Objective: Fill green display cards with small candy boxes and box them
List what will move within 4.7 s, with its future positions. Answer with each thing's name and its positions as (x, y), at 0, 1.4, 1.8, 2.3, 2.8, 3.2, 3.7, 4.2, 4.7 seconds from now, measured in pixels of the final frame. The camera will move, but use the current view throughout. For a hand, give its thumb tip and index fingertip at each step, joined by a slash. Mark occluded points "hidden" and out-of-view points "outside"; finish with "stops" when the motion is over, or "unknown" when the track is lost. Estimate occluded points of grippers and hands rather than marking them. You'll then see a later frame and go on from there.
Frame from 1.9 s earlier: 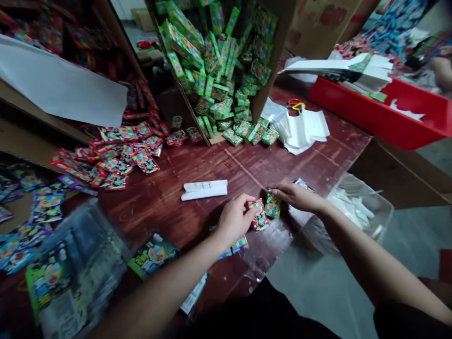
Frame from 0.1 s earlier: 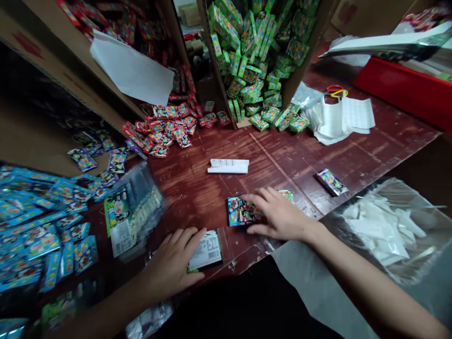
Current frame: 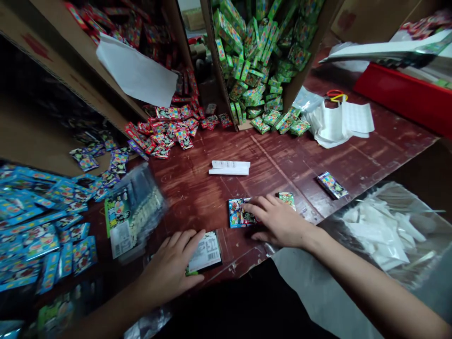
green display card sleeve: (196, 253) (200, 241) (207, 238) (211, 235) (211, 234) (215, 231) stops
blue candy box: (237, 213) (223, 230) (229, 229) hidden hidden hidden hidden hidden hidden
purple candy box: (249, 212) hidden (246, 219) (239, 226) (236, 231) hidden hidden hidden hidden
red candy box: hidden (249, 213) (249, 213) (248, 227) (246, 231) (245, 223) (248, 215) (248, 222) (247, 221)
green candy box: (286, 200) (286, 200) (286, 200) (286, 200) (286, 200) (262, 219) (262, 218) (263, 224) (263, 222)
left hand: (199, 273)/(205, 234) (209, 259)/(203, 221) (214, 256)/(211, 219) (223, 251)/(216, 216) (222, 253)/(221, 216) (224, 249)/(223, 214) (226, 247)/(222, 213) (227, 250)/(224, 213) (228, 246)/(224, 211)
right hand: (253, 230)/(243, 207) (233, 247)/(218, 220) (259, 246)/(241, 200) (245, 242)/(236, 215) (252, 255)/(236, 214) (260, 236)/(247, 209) (260, 230)/(250, 206) (263, 235)/(249, 212) (261, 234)/(244, 211)

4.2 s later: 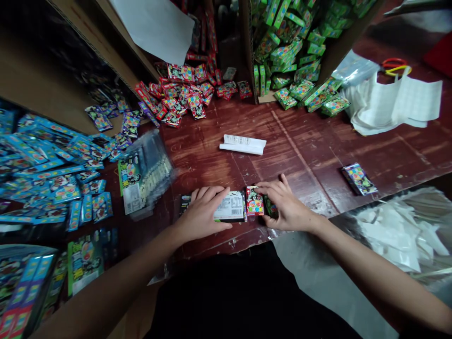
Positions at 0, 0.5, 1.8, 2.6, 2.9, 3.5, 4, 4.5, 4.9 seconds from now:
green display card sleeve: (219, 206) (218, 204) (229, 207) (228, 201) (219, 210) (215, 204) (213, 204) (215, 200) (215, 192)
green candy box: (270, 206) (270, 203) (263, 205) (225, 162) hidden hidden hidden hidden hidden
left hand: (229, 224)/(231, 190) (230, 221)/(231, 187) (238, 225)/(241, 191) (236, 197)/(217, 169) (217, 192)/(213, 176) (205, 179)/(209, 176) (211, 178)/(212, 179) (213, 180)/(215, 180) (221, 148)/(225, 143)
right hand: (268, 217)/(257, 192) (266, 216)/(252, 190) (267, 223)/(254, 192) (244, 189)/(244, 167) (230, 183)/(227, 178) (230, 185)/(232, 175) (224, 179)/(224, 180) (229, 174)/(227, 176) (241, 137)/(238, 133)

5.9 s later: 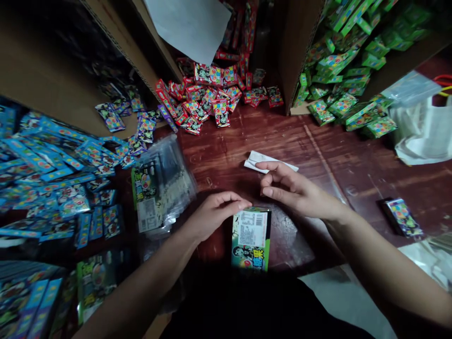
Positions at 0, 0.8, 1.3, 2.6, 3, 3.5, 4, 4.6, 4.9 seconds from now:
green display card sleeve: (251, 239) (256, 246) (256, 248) (276, 271) (265, 280) (256, 288) (258, 297) (260, 301) (240, 312)
left hand: (246, 206)/(250, 206) (253, 219)/(255, 213) (253, 217)/(256, 212) (269, 257)/(263, 219) (254, 245)/(254, 233) (247, 243)/(249, 238) (252, 251)/(254, 248) (255, 264)/(258, 256) (229, 275)/(232, 263)
right hand: (267, 191)/(257, 168) (282, 201)/(272, 174) (264, 215)/(261, 178) (301, 241)/(321, 205) (285, 250)/(313, 216) (279, 253)/(301, 207) (282, 257)/(296, 199) (267, 262)/(267, 247) (243, 274)/(239, 265)

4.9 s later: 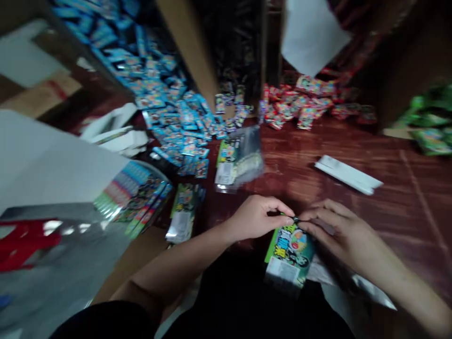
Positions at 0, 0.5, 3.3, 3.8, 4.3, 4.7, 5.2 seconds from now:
green display card sleeve: (290, 254) (181, 207) (174, 212) stops
green display card sleeve: hidden hidden (264, 224) (266, 224) (266, 227) (252, 217) (257, 222)
left hand: (291, 221)/(293, 217) (190, 219)/(167, 202) (260, 220)/(262, 208) (273, 214)/(270, 200) (272, 210)/(272, 190) (260, 198)/(261, 181) (266, 212)/(271, 194)
right hand: (305, 226)/(300, 222) (183, 183)/(184, 177) unknown

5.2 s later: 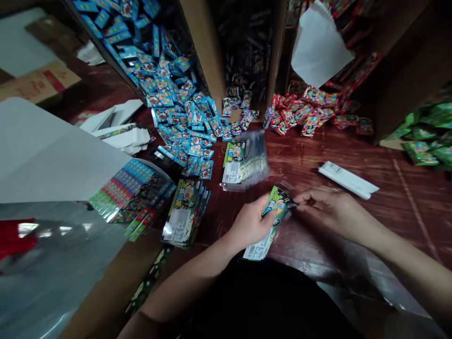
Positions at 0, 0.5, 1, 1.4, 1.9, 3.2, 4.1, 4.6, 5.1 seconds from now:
green display card sleeve: (270, 224) (276, 231) (285, 235) (287, 212) (285, 213) (289, 199) stops
purple candy box: outside outside outside outside hidden (372, 211) (375, 235) (343, 220) (343, 220)
blue candy box: hidden hidden hidden hidden hidden (255, 121) (339, 218) (342, 210) (342, 210)
left hand: (281, 213)/(284, 197) (293, 218)/(302, 196) (304, 242)/(308, 225) (292, 199)/(289, 200) (257, 170)/(250, 156) (259, 121)/(258, 122) (342, 230)/(361, 207) (323, 123)/(339, 129) (379, 162)/(381, 157)
right hand: (300, 208)/(296, 203) (308, 220)/(307, 216) (334, 233)/(330, 240) (302, 200)/(298, 202) (287, 177)/(289, 173) (362, 236)/(383, 200) (373, 248)/(374, 232) (438, 159)/outside (447, 211)/(442, 204)

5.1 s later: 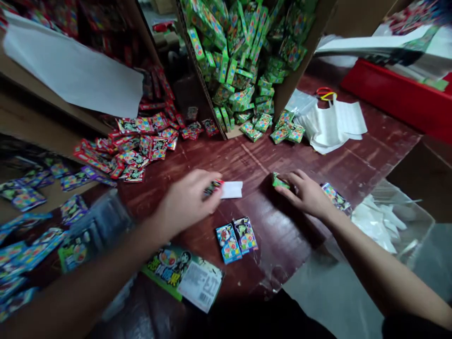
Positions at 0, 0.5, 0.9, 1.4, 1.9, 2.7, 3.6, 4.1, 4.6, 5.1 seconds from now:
green display card sleeve: (182, 276) (182, 276) (182, 276) (182, 276) (203, 303) (204, 280) (223, 262) (226, 255) (222, 256) (218, 260)
purple candy box: (245, 234) (245, 234) (245, 234) (245, 234) (248, 240) (252, 259) (247, 249) hidden hidden hidden
blue candy box: (228, 243) (228, 243) (228, 243) (228, 243) (231, 250) (237, 271) hidden hidden hidden hidden
red candy box: (214, 187) (271, 223) (271, 223) (269, 227) hidden hidden (259, 255) (254, 245) (253, 253) (251, 255)
green candy box: (281, 182) (317, 218) (310, 217) (304, 251) (281, 260) (281, 260) (277, 265) (275, 267) (273, 279) (273, 281)
left hand: (219, 189)/(221, 178) (276, 246)/(279, 204) (283, 246)/(265, 212) (175, 325)/(205, 258) (205, 338)/(214, 278) (221, 302)/(208, 260) (238, 282)/(227, 241) (243, 273)/(228, 237) (238, 278)/(227, 237) (234, 281)/(224, 241)
right hand: (281, 187)/(278, 177) (300, 230)/(301, 187) (293, 210)/(306, 204) (306, 262)/(281, 215) (251, 280)/(227, 237) (247, 288)/(225, 257) (269, 285)/(242, 232) (265, 263)/(247, 233) (262, 275)/(244, 241) (262, 274)/(243, 245)

